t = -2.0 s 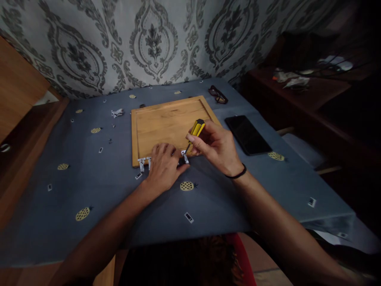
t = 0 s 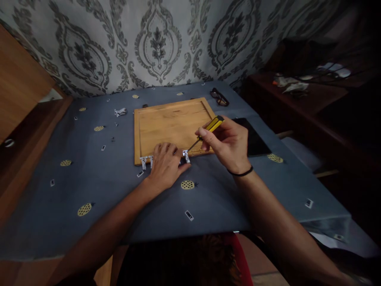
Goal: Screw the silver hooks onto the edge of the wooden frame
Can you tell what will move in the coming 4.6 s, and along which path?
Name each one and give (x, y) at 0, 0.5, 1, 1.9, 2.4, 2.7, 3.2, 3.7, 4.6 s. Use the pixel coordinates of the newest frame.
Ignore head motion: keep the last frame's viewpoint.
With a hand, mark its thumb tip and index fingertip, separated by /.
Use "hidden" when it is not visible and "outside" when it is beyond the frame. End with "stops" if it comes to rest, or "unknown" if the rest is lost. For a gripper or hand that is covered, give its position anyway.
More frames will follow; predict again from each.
yellow and black screwdriver: (208, 131) (202, 134) (200, 134) (196, 136) (195, 139) (192, 137) (191, 137) (189, 140) (199, 137)
right hand: (196, 130)/(205, 135) (190, 137)/(201, 139) (187, 139)/(197, 140) (185, 143)/(191, 139) (183, 146)/(191, 142) (183, 144)/(186, 140) (184, 144)/(184, 140) (179, 150)/(185, 143) (188, 139)/(196, 138)

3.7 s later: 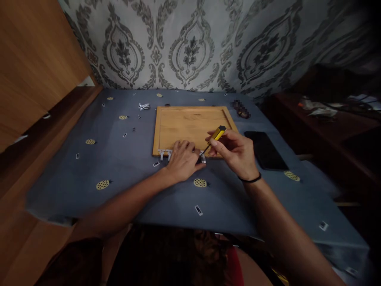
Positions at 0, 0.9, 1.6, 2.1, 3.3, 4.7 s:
yellow and black screwdriver: (215, 138) (225, 137) (224, 137) (222, 138) (220, 137) (225, 140)
right hand: (205, 145)/(209, 141) (214, 138)/(220, 139) (212, 138)/(219, 139) (208, 140)/(216, 137) (210, 140)/(211, 138) (214, 139)/(214, 136)

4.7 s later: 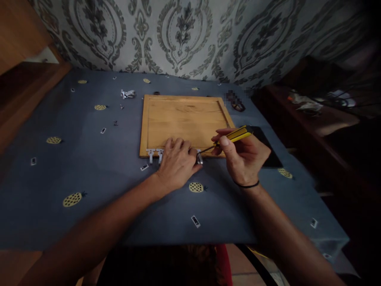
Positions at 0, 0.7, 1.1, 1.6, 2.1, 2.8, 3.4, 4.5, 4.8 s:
right hand: (216, 138)/(215, 133) (229, 129)/(223, 129) (222, 130)/(219, 129) (216, 133)/(219, 136) (215, 134)/(218, 129) (213, 139)/(216, 136) (204, 143)/(216, 144) (211, 137)/(221, 140) (212, 136)/(220, 140)

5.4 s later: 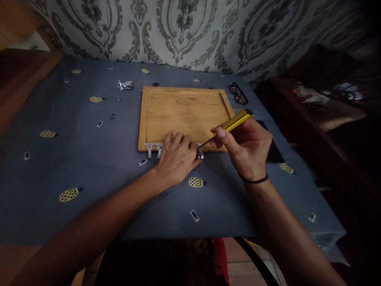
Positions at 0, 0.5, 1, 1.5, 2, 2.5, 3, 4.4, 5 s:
yellow and black screwdriver: (228, 128) (226, 127) (228, 129) (228, 128) (238, 127) (234, 126) (231, 127) (238, 128) (232, 128)
right hand: (212, 131)/(218, 132) (212, 133)/(214, 129) (207, 134)/(219, 136) (207, 135)/(218, 135) (222, 128)/(223, 130) (220, 127)/(223, 131) (216, 129)/(219, 133) (220, 127)/(225, 132) (215, 128)/(222, 133)

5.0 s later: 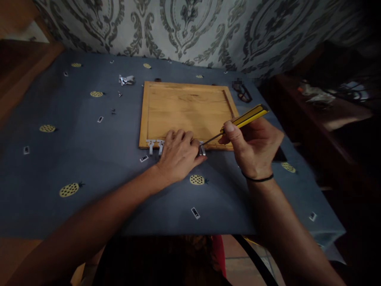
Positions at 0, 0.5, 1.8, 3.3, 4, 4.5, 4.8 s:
right hand: (219, 125)/(226, 130) (222, 128)/(222, 126) (224, 127)/(218, 123) (218, 125)/(225, 130) (225, 126)/(222, 123) (219, 130)/(215, 126) (211, 129)/(224, 136)

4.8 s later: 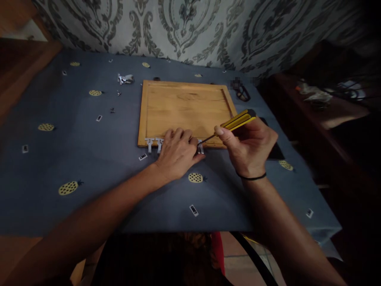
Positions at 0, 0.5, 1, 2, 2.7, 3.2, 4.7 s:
yellow and black screwdriver: (230, 126) (241, 122) (235, 122) (234, 121) (234, 122) (234, 121) (233, 128)
right hand: (209, 127)/(222, 134) (228, 116)/(228, 129) (223, 119)/(226, 129) (223, 120)/(225, 129) (218, 122)/(223, 129) (221, 120)/(225, 129) (210, 128)/(218, 130)

